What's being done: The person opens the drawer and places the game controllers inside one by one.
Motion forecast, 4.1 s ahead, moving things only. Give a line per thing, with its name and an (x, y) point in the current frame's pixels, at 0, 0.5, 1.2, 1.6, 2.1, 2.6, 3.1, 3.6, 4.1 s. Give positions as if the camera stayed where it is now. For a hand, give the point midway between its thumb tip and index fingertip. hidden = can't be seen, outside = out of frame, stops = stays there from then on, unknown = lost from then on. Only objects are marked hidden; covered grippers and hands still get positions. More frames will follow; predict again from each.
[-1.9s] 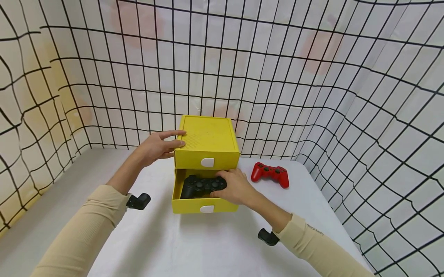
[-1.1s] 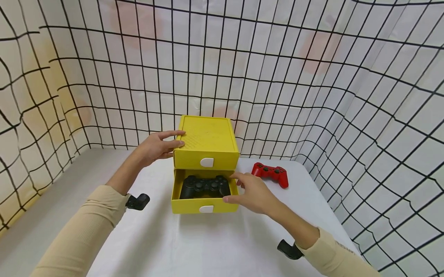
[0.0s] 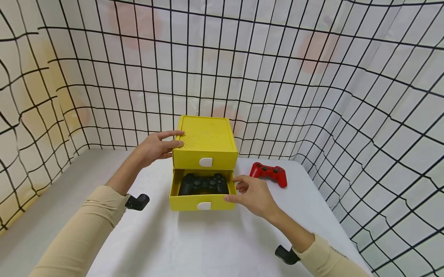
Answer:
black game controller: (203, 184) (204, 178) (203, 173) hidden hidden hidden hidden hidden hidden
yellow drawer with white tab: (203, 196) (203, 188) (203, 183) (203, 179) (202, 177) stops
right hand: (231, 189) (230, 180) (231, 173) (230, 172) (230, 172) (232, 175) (219, 186) (207, 190) (207, 192)

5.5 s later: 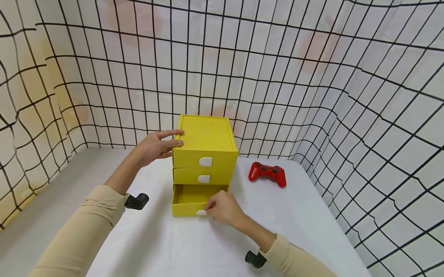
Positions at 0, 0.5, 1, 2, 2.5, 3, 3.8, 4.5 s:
right hand: (210, 211) (211, 220) (210, 223) (259, 172) (276, 167) (282, 168) (277, 169) (276, 176)

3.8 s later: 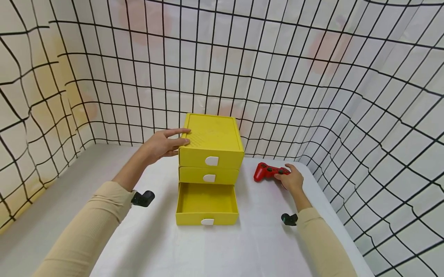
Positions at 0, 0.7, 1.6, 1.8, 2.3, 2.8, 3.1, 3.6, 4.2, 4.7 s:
red game controller: (272, 172) (272, 177) (272, 179) (271, 176) (266, 179) (257, 186) (250, 189) (240, 193) (230, 194) (220, 195)
right hand: (283, 170) (282, 177) (282, 179) (281, 175) (274, 177) (263, 183) (258, 185) (248, 189) (237, 191) (226, 193)

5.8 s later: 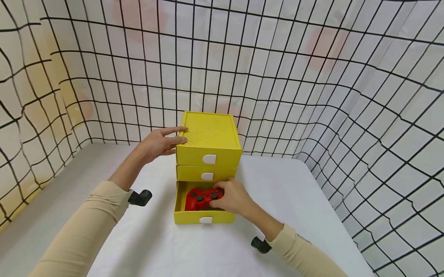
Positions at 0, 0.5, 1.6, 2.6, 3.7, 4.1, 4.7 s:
red game controller: (207, 198) (206, 199) (206, 199) (208, 200) (207, 195) (207, 191) (207, 187)
yellow drawer with white tab: (205, 212) (205, 212) (205, 212) (206, 212) (205, 208) (204, 201) (205, 196)
right hand: (216, 197) (216, 200) (216, 198) (232, 206) (230, 199) (232, 191) (231, 188)

